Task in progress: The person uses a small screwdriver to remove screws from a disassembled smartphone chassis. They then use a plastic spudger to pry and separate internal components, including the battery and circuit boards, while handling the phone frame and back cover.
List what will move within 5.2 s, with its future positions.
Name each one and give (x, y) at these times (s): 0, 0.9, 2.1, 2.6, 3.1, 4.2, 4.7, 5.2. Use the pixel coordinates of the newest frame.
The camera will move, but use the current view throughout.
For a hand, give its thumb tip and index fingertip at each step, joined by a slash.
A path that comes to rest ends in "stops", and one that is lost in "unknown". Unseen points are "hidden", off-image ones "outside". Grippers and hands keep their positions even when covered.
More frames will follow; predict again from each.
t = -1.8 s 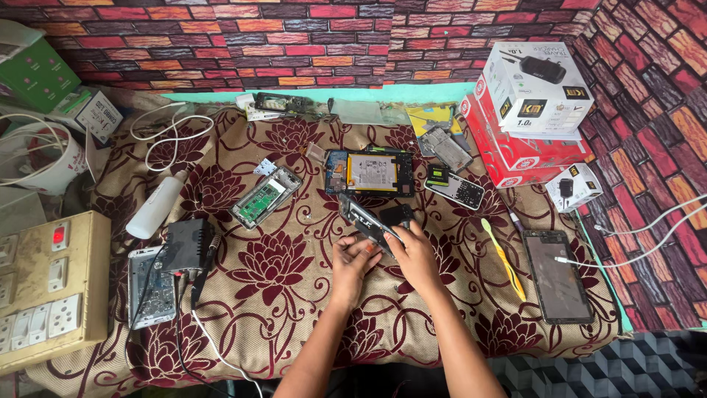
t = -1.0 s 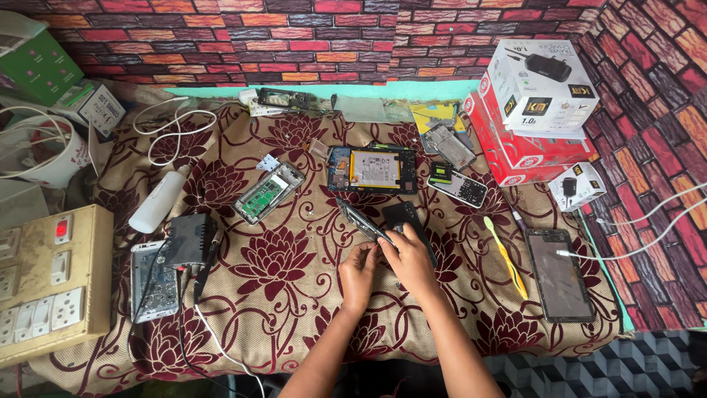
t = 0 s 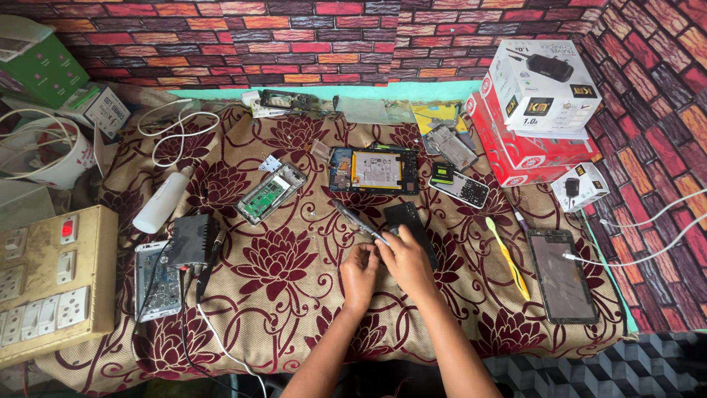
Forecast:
opened smartphone chassis with black battery: (360, 223) (368, 242) (368, 238) (367, 238) (372, 241) (368, 260) (378, 259) (375, 259)
small green-handled screwdriver: hidden hidden hidden hidden hidden hidden (457, 253) (443, 223)
left hand: (375, 251)/(374, 248) (357, 249)/(355, 251) (365, 234)/(371, 231) (386, 250)/(344, 230) (384, 255)/(349, 238) (365, 247)/(362, 239) (381, 254)/(378, 230) (381, 251)/(375, 229)
right hand: (379, 243)/(383, 236) (389, 257)/(397, 272) (451, 231)/(441, 234) (452, 231)/(442, 234) (451, 231)/(442, 233) (452, 231)/(442, 234) (466, 241)/(480, 217) (432, 228)/(480, 209)

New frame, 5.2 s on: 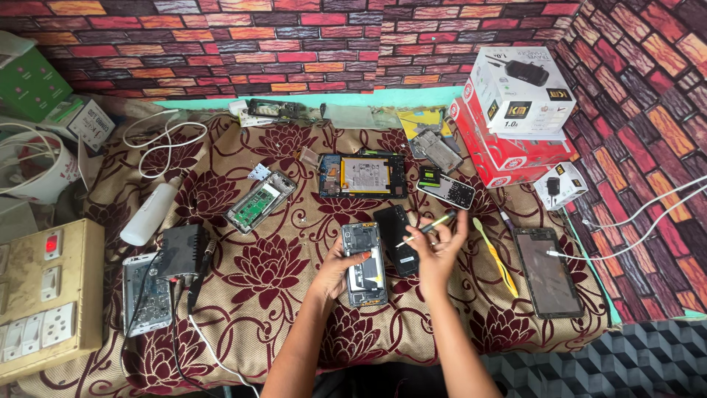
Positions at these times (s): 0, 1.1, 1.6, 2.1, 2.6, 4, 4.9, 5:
small green-handled screwdriver: (429, 227) (394, 234) (393, 237) (385, 236) stops
right hand: (418, 232)/(464, 212) (386, 240)/(415, 219) (383, 239)/(400, 223) (388, 241)/(397, 228) (383, 238)/(397, 222) (384, 244)/(393, 230) stops

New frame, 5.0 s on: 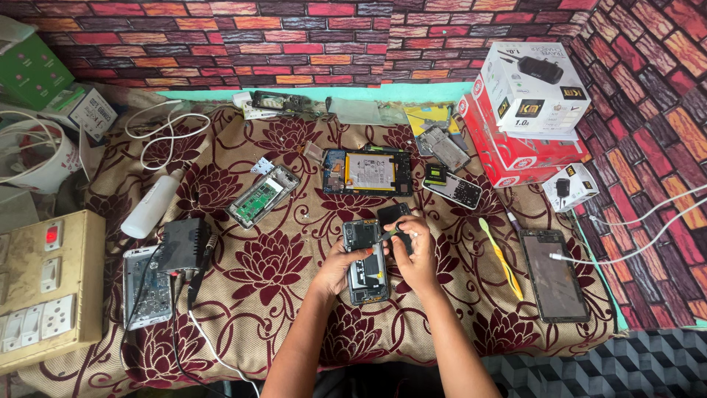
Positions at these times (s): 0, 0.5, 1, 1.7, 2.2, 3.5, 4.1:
small green-handled screwdriver: (391, 232) (391, 233) (392, 232) (395, 234) (401, 229) (397, 216) (377, 213)
right hand: (392, 240)/(402, 226) (391, 237)/(402, 224) (388, 239)/(402, 225) (396, 240)/(407, 224) (405, 230)/(426, 212) (385, 223)/(419, 202) (369, 221)/(395, 200)

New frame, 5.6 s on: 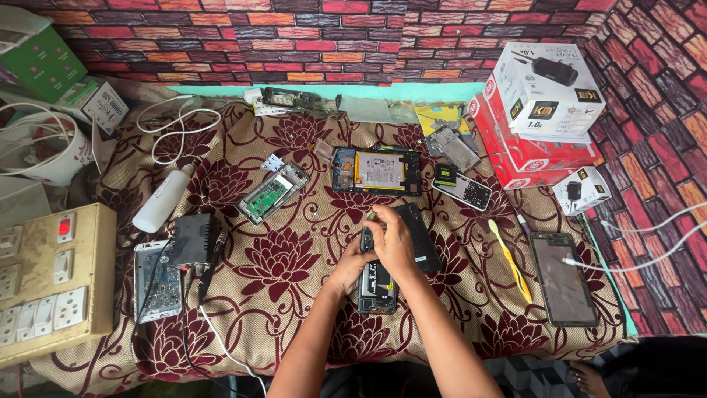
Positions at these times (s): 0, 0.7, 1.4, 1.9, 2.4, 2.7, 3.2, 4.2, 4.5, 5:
right hand: (372, 222)/(379, 206) (373, 221)/(386, 206) (373, 223)/(379, 207) (376, 221)/(385, 203) (375, 220)/(386, 201) (373, 219)/(387, 202) (375, 219)/(384, 200) (369, 216)/(372, 198) (362, 215)/(367, 196) (367, 217)/(377, 199)

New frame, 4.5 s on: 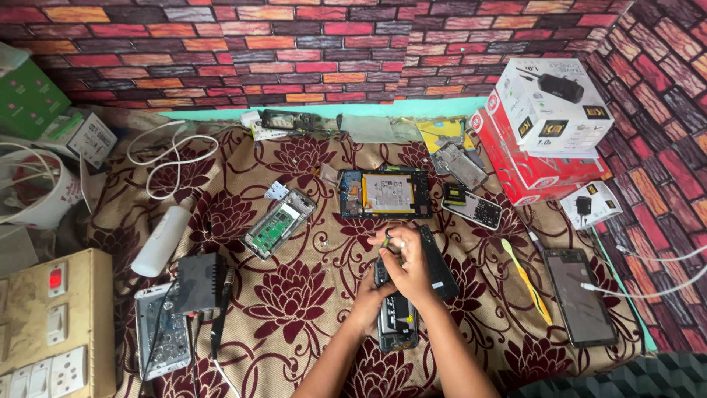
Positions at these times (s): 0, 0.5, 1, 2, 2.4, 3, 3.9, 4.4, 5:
small green-handled screwdriver: (386, 244) (391, 246) (396, 244) (398, 239) (396, 242) (395, 243) (396, 252) (395, 250) (415, 244)
right hand: (383, 251)/(390, 232) (388, 252)/(399, 235) (396, 252)/(403, 234) (398, 245)/(411, 225) (395, 249)/(407, 229) (393, 250)/(404, 232) (393, 257)/(407, 246) (391, 255)/(408, 243) (416, 245)/(432, 235)

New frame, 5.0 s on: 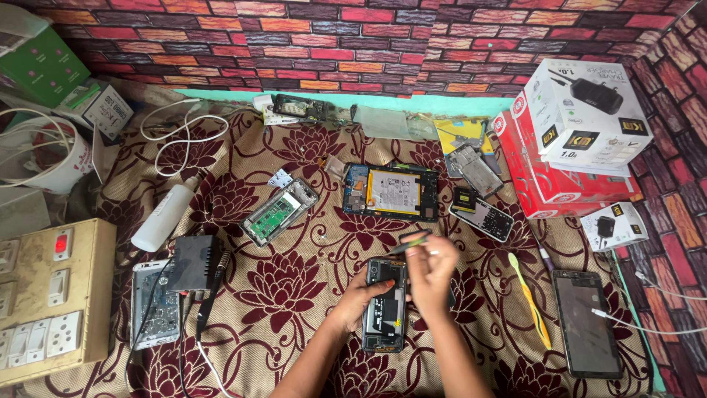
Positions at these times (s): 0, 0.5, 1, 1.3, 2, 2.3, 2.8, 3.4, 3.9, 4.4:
opened smartphone chassis with black battery: (384, 305) (383, 308) (380, 316) (379, 325) (392, 344) (392, 351) (393, 351) (390, 339) (387, 329) (394, 318)
small green-handled screwdriver: (408, 245) (461, 252) (452, 257) (463, 259) (430, 288) (423, 296) (427, 293) (422, 285) (429, 275) (416, 262)
left hand: (390, 286)/(391, 269) (388, 287)/(394, 269) (385, 295)/(390, 277) (386, 302)/(392, 283) (397, 321)/(398, 301) (398, 326)/(398, 306) (399, 329)/(398, 306) (395, 315)/(392, 297) (388, 305)/(387, 288) (398, 300)/(395, 279)
right hand: (409, 247)/(425, 236) (460, 257)/(473, 231) (448, 265)/(460, 259) (460, 266)/(471, 247) (432, 283)/(464, 256) (423, 295)/(457, 272) (425, 293)/(466, 276) (416, 287)/(455, 268) (423, 277)/(458, 260) (400, 268)/(442, 250)

